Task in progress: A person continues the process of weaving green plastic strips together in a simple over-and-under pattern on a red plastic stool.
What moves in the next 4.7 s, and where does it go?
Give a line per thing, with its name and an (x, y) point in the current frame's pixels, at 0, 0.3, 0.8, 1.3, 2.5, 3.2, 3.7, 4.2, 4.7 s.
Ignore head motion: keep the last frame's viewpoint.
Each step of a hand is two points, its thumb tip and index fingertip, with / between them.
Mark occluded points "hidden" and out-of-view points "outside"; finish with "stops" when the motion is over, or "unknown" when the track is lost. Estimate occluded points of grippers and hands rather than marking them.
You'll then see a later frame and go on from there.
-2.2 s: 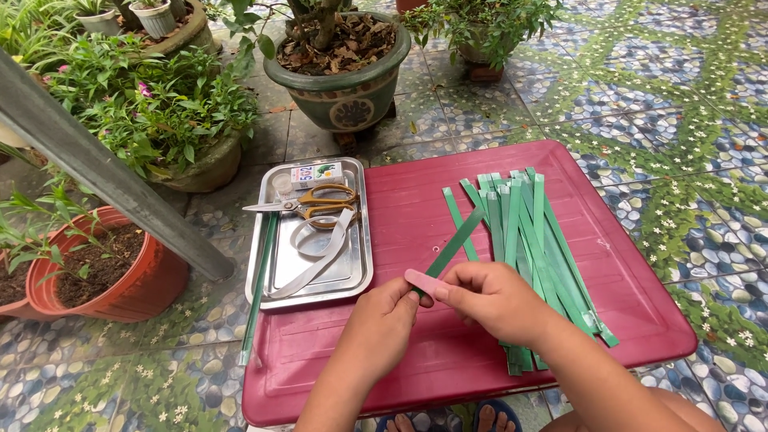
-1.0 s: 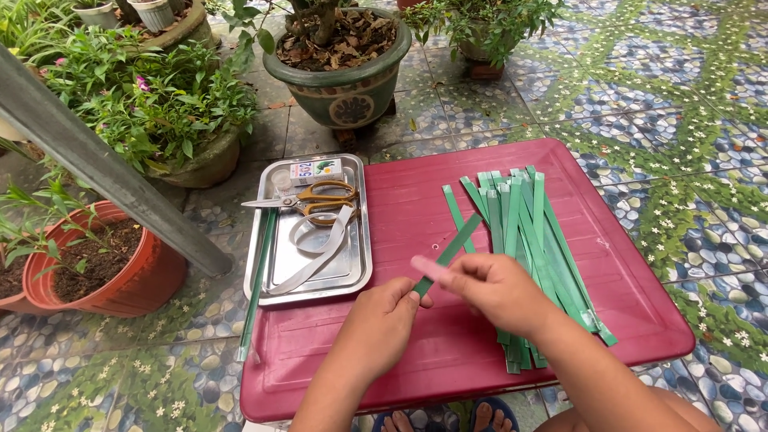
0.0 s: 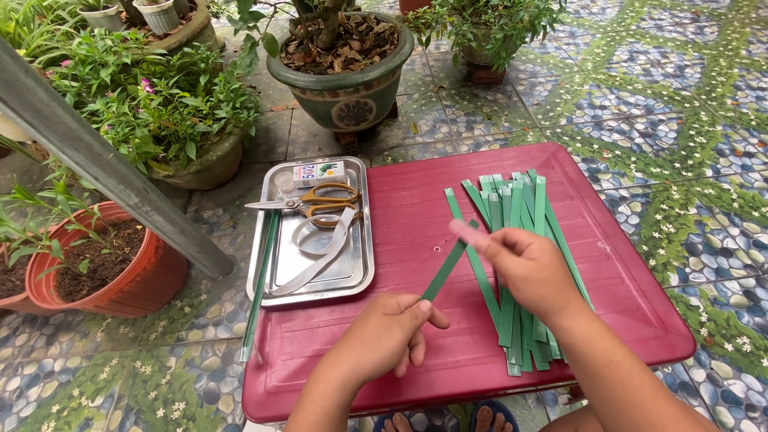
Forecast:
pink lighter: (470, 236) (439, 268) (465, 241) (483, 224) (485, 257) (547, 215) (516, 216) (499, 218) (492, 220)
green plastic strip: (448, 265) (450, 253) (448, 256) (439, 255) hidden (459, 286) hidden hidden hidden
bunch of green plastic strips: (522, 264) (522, 264) (522, 264) (522, 264) (522, 264) (522, 264) (525, 262) (491, 252) (467, 256)
left hand: (426, 303)/(444, 330) (423, 300)/(433, 313) (421, 295)/(433, 311) (418, 294)/(429, 308) (408, 295)/(414, 292) (462, 291)/(438, 252) (507, 260)/(470, 218) (472, 259)/(431, 224) (454, 270)/(418, 244)
right hand: (466, 238)/(479, 268) (448, 275)/(453, 293) (467, 246)/(451, 239) (490, 236)/(495, 258) (494, 258)/(504, 281) (558, 218)/(550, 234) (527, 219)/(528, 224) (509, 219)/(501, 234) (500, 222)/(497, 237)

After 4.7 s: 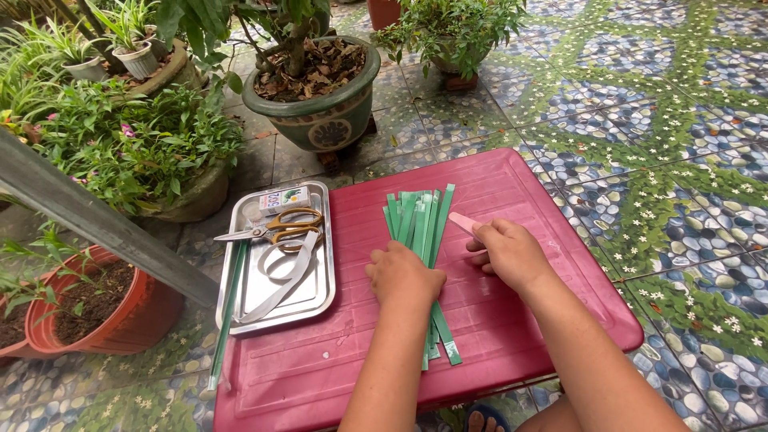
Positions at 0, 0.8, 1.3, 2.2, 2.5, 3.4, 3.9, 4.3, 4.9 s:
pink lighter: (466, 224) (460, 228) (457, 232) (443, 249) (392, 297) (297, 364) (297, 362) (290, 362) (278, 363)
bunch of green plastic strips: (419, 266) (382, 273) (374, 282) (361, 288) (350, 293) stops
left hand: (432, 277)/(396, 255) (398, 275)/(361, 252) (400, 278)/(399, 247) (387, 303)/(387, 258) (391, 313)/(390, 279) (282, 384)/(303, 362) (297, 377)/(304, 359) (350, 343)/(340, 344) (348, 350)/(346, 333)
right hand: (473, 226)/(473, 241) (469, 233)/(469, 247) (468, 238)/(467, 249) (453, 252)/(458, 255) (408, 301)/(413, 301) (431, 301)/(431, 299) (430, 300)/(431, 297) (430, 304)/(430, 303) (428, 304)/(430, 304)

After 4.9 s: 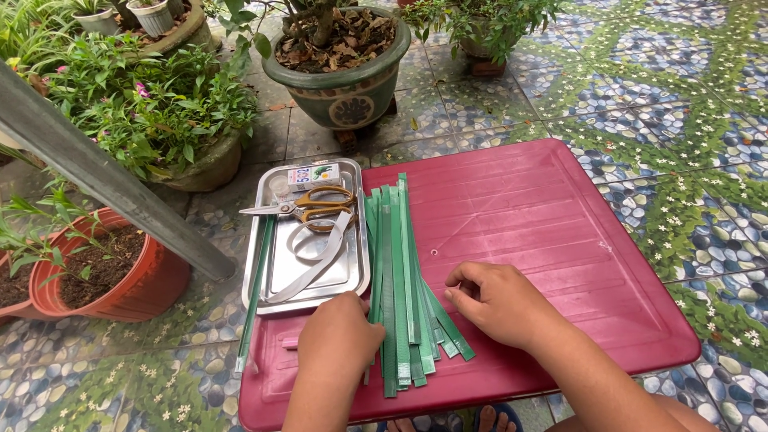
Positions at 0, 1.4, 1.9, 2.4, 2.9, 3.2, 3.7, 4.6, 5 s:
green plastic strip: hidden (444, 263) (461, 254) (472, 254) (551, 242) stops
green plastic strip: hidden (426, 268) (419, 260) (427, 273) (427, 269) (432, 271) (444, 258) (447, 263) (450, 260)
green plastic strip: hidden hidden hidden hidden hidden hidden hidden (380, 291) (396, 260)
left hand: (365, 333)/(362, 315) (446, 306)/(410, 320) (440, 302)/(427, 295) (445, 315)/(431, 318) (445, 311)/(427, 315) (449, 315)/(431, 319) (431, 294)/(418, 302) (378, 300)/(371, 317) (395, 270)/(395, 272)
right hand: (449, 293)/(450, 292) (443, 279)/(454, 293) (461, 269)/(472, 283) (476, 268)/(485, 278) (554, 244)/(561, 245) (448, 275)/(453, 288) (443, 280)/(459, 295) (446, 281)/(462, 294) (451, 277)/(466, 291)

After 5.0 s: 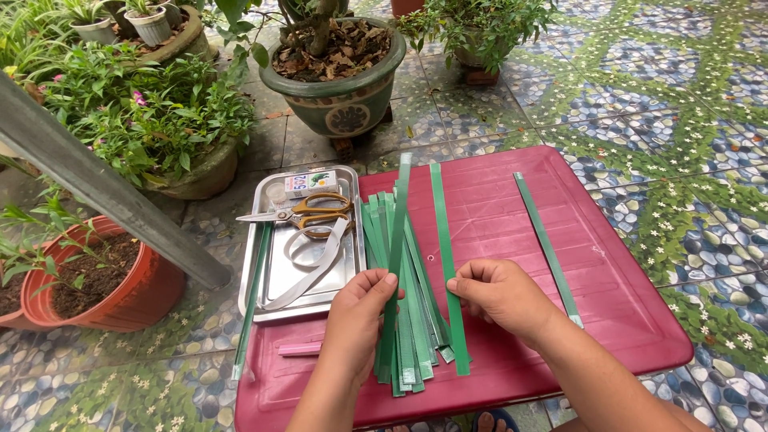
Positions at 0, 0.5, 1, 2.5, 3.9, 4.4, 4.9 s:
green plastic strip: (448, 266) (459, 259) (553, 250) (539, 244) stops
green plastic strip: (394, 266) (406, 273) (411, 278) (445, 260) (444, 256) (445, 256) (475, 240)
left hand: (393, 277)/(393, 279) (405, 286)/(396, 283) (411, 291)/(403, 277) (401, 300)/(377, 305) (396, 282)/(392, 289) stops
right hand: (449, 283)/(464, 297) (463, 276)/(473, 286) (557, 260)/(566, 271) (453, 284)/(459, 289) (451, 281)/(458, 287) (452, 281)/(459, 287) (482, 265)/(487, 269)

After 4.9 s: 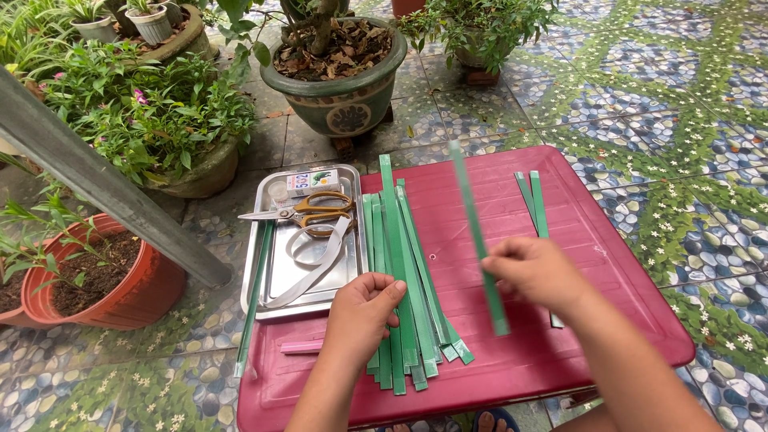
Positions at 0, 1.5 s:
green plastic strip: (478, 240) (559, 243)
green plastic strip: (397, 258) (430, 255)
left hand: (402, 284)/(397, 289) (394, 291)/(383, 304)
right hand: (485, 265)/(489, 269) (437, 286)/(446, 292)

